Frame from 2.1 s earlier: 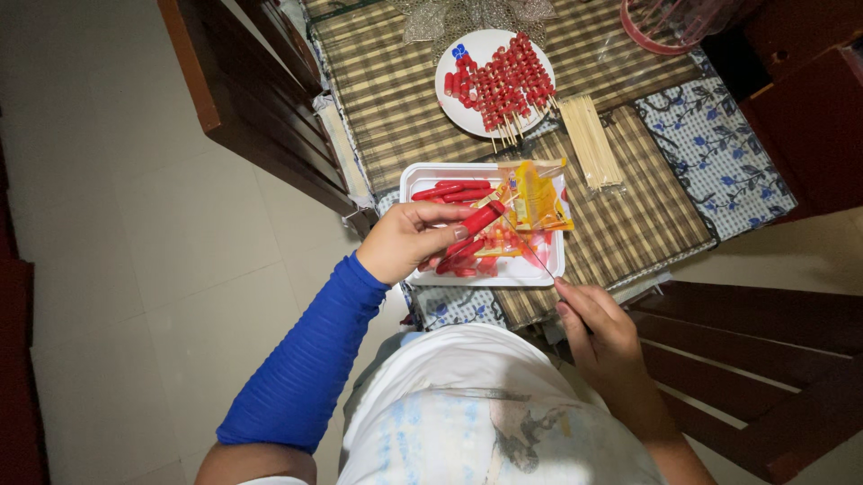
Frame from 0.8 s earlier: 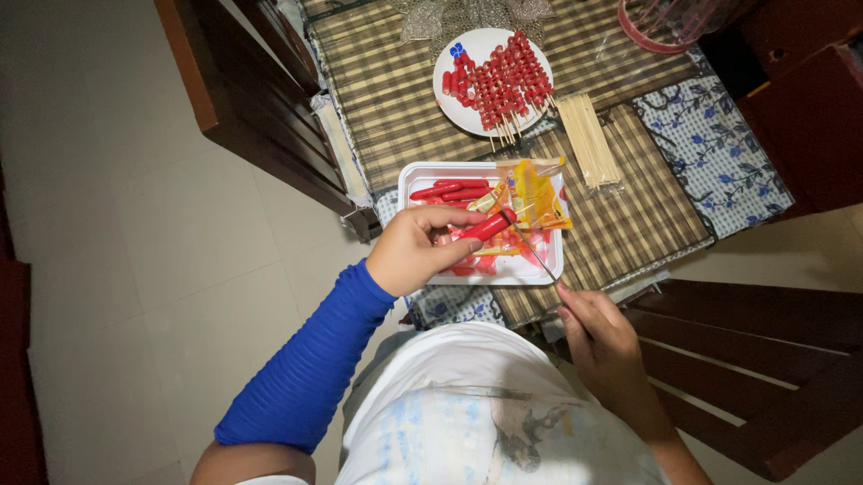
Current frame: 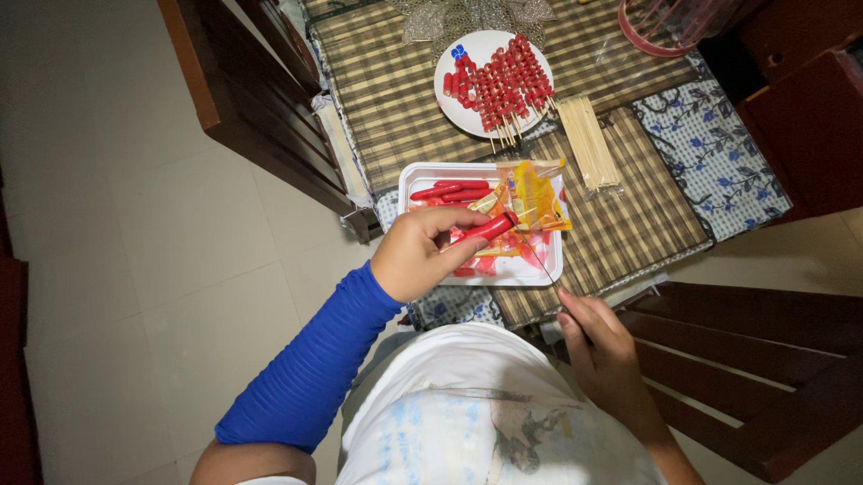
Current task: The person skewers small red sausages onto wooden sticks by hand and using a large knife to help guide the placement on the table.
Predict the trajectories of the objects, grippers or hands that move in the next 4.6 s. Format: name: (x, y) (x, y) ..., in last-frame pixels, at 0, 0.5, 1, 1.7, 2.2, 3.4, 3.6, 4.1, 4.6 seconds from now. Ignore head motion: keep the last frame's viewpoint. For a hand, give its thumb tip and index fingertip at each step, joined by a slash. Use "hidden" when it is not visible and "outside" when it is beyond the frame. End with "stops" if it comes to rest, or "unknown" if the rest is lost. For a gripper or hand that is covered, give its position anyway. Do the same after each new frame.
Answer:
left hand: (479, 242)/(484, 221) (484, 245)/(485, 216) (480, 230)/(481, 207) (484, 238)/(483, 212) (478, 232)/(480, 205) (485, 245)/(491, 220) (485, 246)/(491, 220) (490, 253)/(498, 227) (491, 257)/(499, 231)
right hand: (562, 318)/(560, 291) (562, 320)/(562, 293) (565, 319)/(565, 292) (569, 324)/(569, 298) (568, 327)/(567, 301) (570, 333)/(571, 313) (572, 333)/(575, 312) stops

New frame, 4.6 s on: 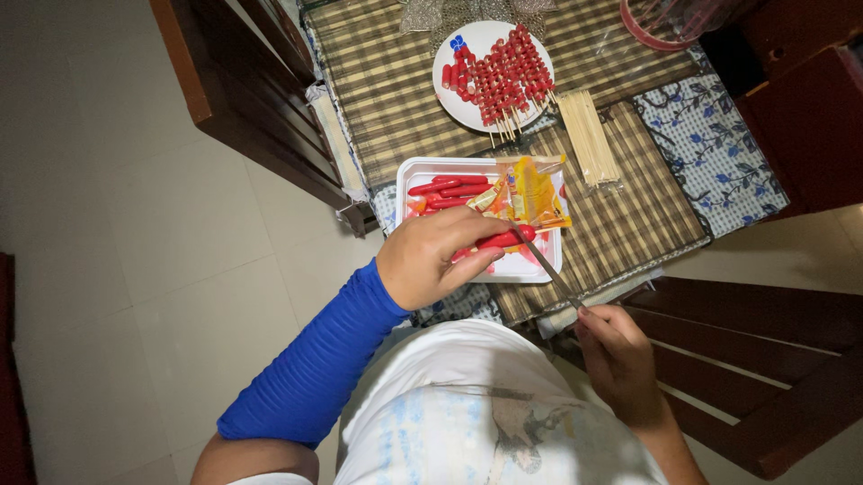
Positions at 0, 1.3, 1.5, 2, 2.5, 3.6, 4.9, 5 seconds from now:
large knife: (557, 279) (546, 277) (543, 272) (542, 271) (538, 267) (528, 264) stops
left hand: (495, 256)/(503, 229) (487, 249)/(491, 226) (488, 249)/(492, 226) (487, 246)/(486, 225) (488, 248)/(487, 218) (482, 247)/(485, 223) stops
right hand: (579, 330)/(581, 309) (565, 324)/(562, 297) (563, 322)/(559, 295) (562, 321)/(559, 293) (560, 319)/(555, 293) (548, 313)/(544, 287) stops

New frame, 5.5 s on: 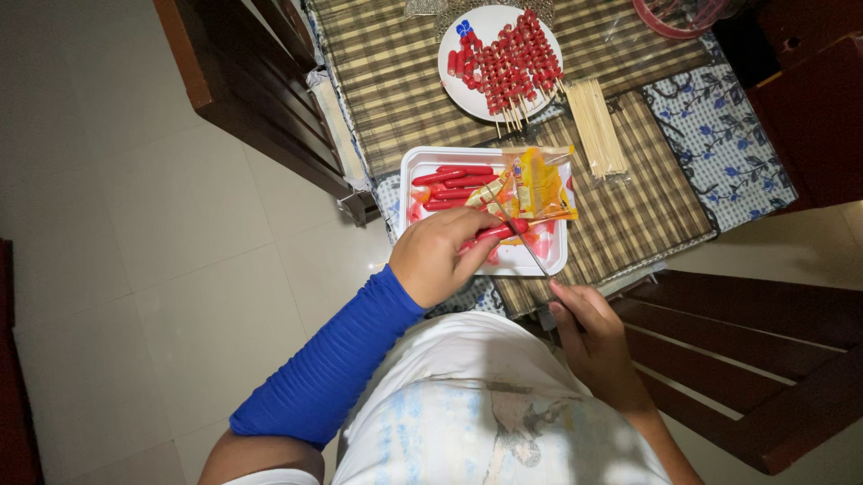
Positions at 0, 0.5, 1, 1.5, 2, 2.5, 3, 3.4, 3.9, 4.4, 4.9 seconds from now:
large knife: (535, 259) (535, 259) (534, 258) (533, 256) (533, 255) (528, 253) (528, 251) (527, 246) (527, 247) (526, 248) (520, 245)
right hand: (553, 308)/(551, 282) (552, 309)/(550, 283) (553, 307)/(550, 281) (552, 305)/(548, 279) (551, 305)/(549, 280) (549, 303)/(545, 277) (548, 302)/(546, 276) (547, 298)/(546, 274) (547, 297)/(547, 273) (547, 300)/(545, 274) (541, 293)/(538, 268)

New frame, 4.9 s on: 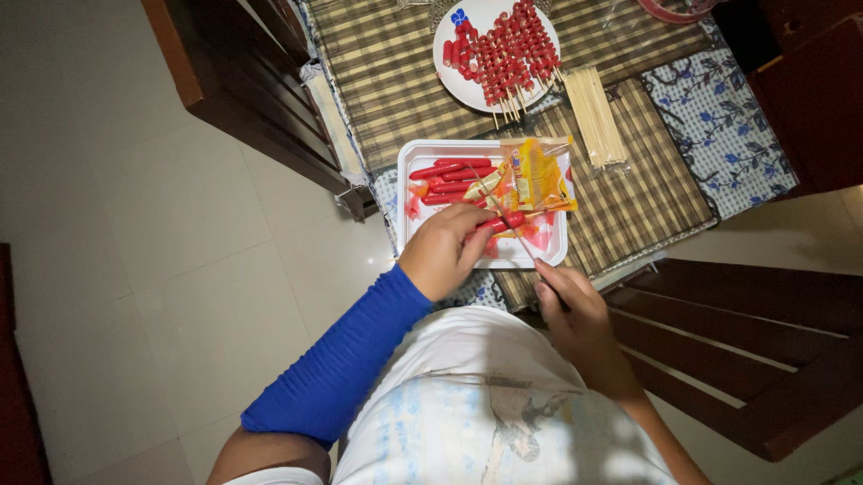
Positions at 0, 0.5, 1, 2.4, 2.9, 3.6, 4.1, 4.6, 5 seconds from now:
red sausage on a wooden skewer: (488, 228) (466, 218) (465, 213) (472, 217) stops
large knife: (519, 240) (497, 228) (497, 225) (503, 231) (507, 235) (502, 235) (507, 239) (511, 243) (512, 244)
left hand: (488, 232)/(490, 217) (467, 226)/(467, 209) (465, 221)/(466, 202) (476, 226)/(471, 202) (476, 228)/(475, 206) (468, 227)/(467, 205) stops
right hand: (540, 288)/(537, 263) (518, 269)/(513, 246) (519, 268)/(514, 244) (524, 277)/(521, 252) (526, 279)/(524, 254) (525, 276)/(521, 253) (526, 280)/(524, 256) (528, 286)/(525, 261) (529, 287)/(526, 262)

